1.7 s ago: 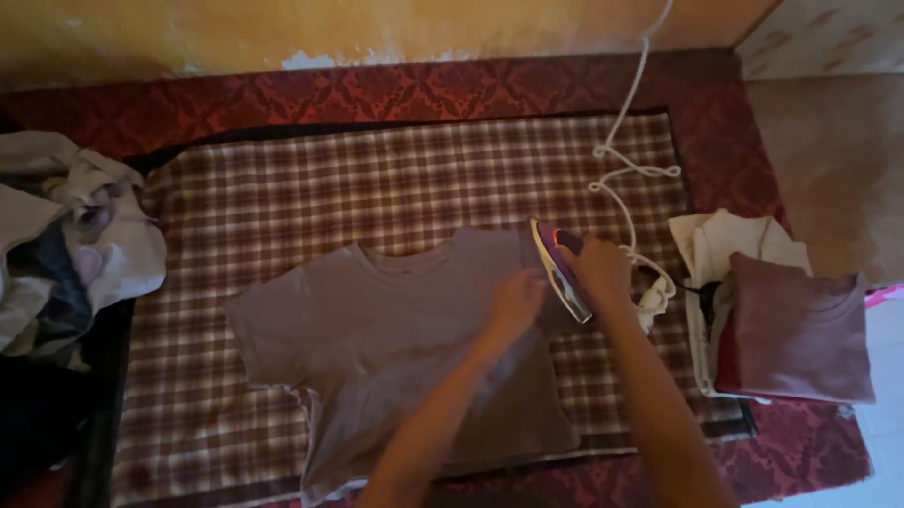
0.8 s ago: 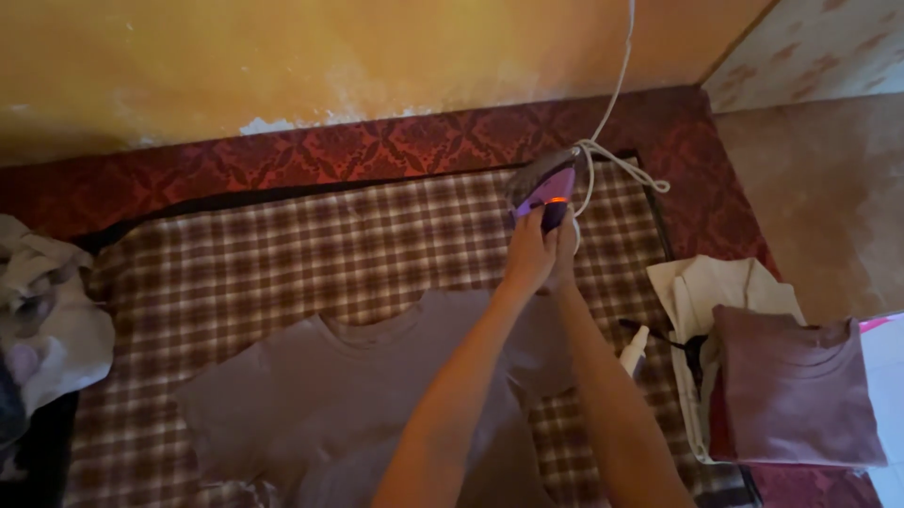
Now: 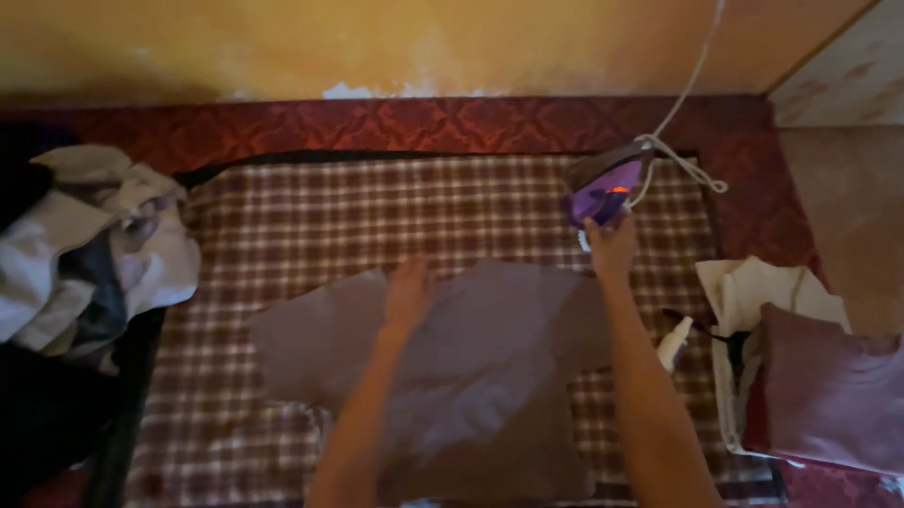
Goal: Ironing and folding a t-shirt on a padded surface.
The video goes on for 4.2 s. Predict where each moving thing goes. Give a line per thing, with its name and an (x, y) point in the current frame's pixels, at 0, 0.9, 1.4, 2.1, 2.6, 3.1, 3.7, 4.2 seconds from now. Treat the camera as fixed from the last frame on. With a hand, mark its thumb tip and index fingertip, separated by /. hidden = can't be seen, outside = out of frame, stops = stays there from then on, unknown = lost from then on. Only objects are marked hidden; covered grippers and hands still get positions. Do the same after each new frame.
grey-brown t-shirt: (459, 378) (446, 374) (417, 284) (407, 279) (413, 302) (418, 320) stops
left hand: (431, 273)/(431, 256) (354, 274)/(350, 268) (337, 202)/(332, 191) (389, 279)/(369, 251) (326, 326)/(313, 322) (329, 342)/(314, 341) (389, 391)/(390, 365) (372, 387)/(388, 353)
right hand: (585, 217)/(615, 205) (545, 254)/(546, 251) (530, 195)/(535, 191) (470, 276)/(482, 249) (531, 328)/(537, 311) (546, 344)/(548, 324) (479, 385)/(477, 359) (499, 381)/(484, 364)

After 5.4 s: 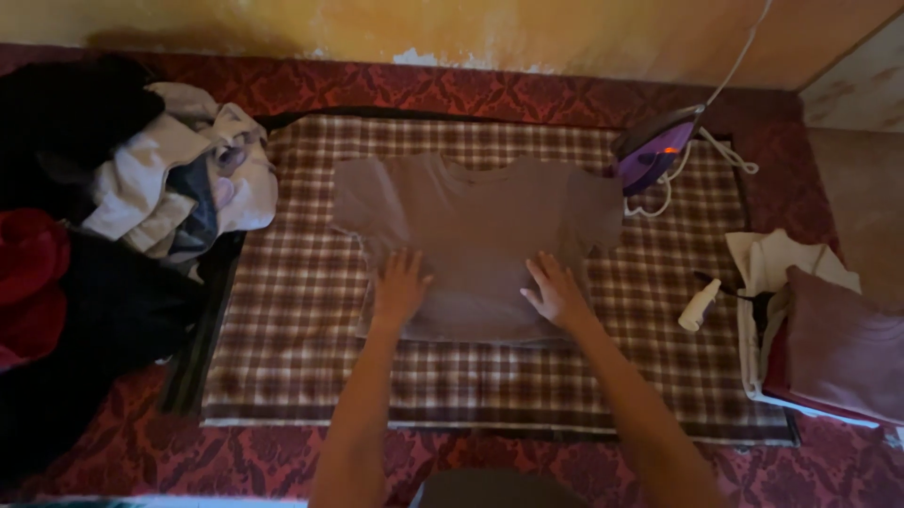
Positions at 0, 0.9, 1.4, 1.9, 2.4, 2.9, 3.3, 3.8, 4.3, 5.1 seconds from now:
grey-brown t-shirt: (476, 248) (453, 207) (463, 223) (451, 177) (452, 194) (458, 206) (462, 208) (461, 210) (466, 203) (466, 203)
left hand: (435, 281)/(420, 249) (409, 204)/(390, 180) (403, 166)/(396, 157) (425, 207)/(412, 177) (374, 243)/(376, 218) (369, 249)/(370, 217) (369, 256)/(376, 231) (434, 252)/(441, 228) (437, 271)/(403, 216) (473, 313)/(490, 243)
right hand: (519, 293)/(528, 258) (514, 204)/(521, 187) (535, 175)/(537, 178) (508, 212)/(518, 183) (539, 252)/(539, 226) (565, 257)/(565, 232) (569, 264)/(569, 241) (517, 270)/(525, 234) (498, 262)/(524, 218) (486, 298)/(489, 244)

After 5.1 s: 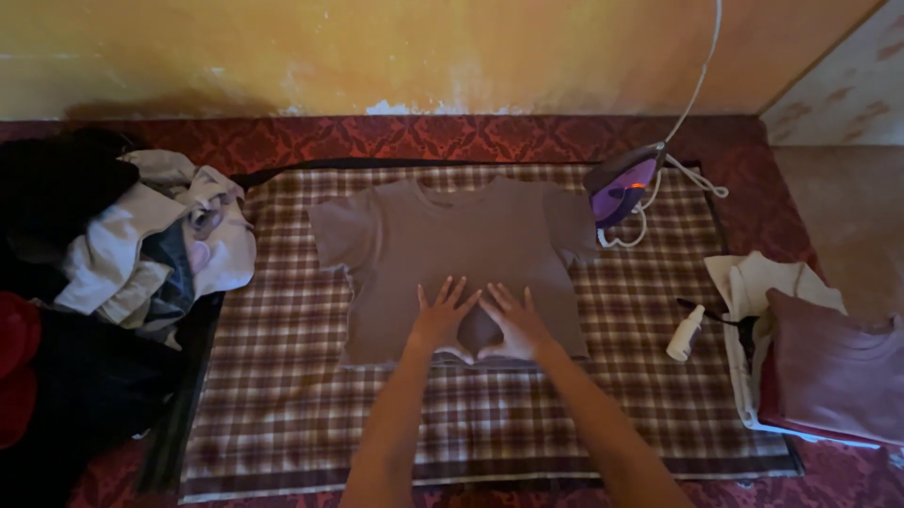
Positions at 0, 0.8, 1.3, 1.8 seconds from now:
left hand: (466, 367)/(479, 291) (496, 306)/(485, 270) (632, 247)/(609, 211) (642, 219)/(610, 188)
right hand: (479, 349)/(478, 293) (585, 252)/(606, 243) (614, 229)/(621, 224) (614, 194)/(623, 189)

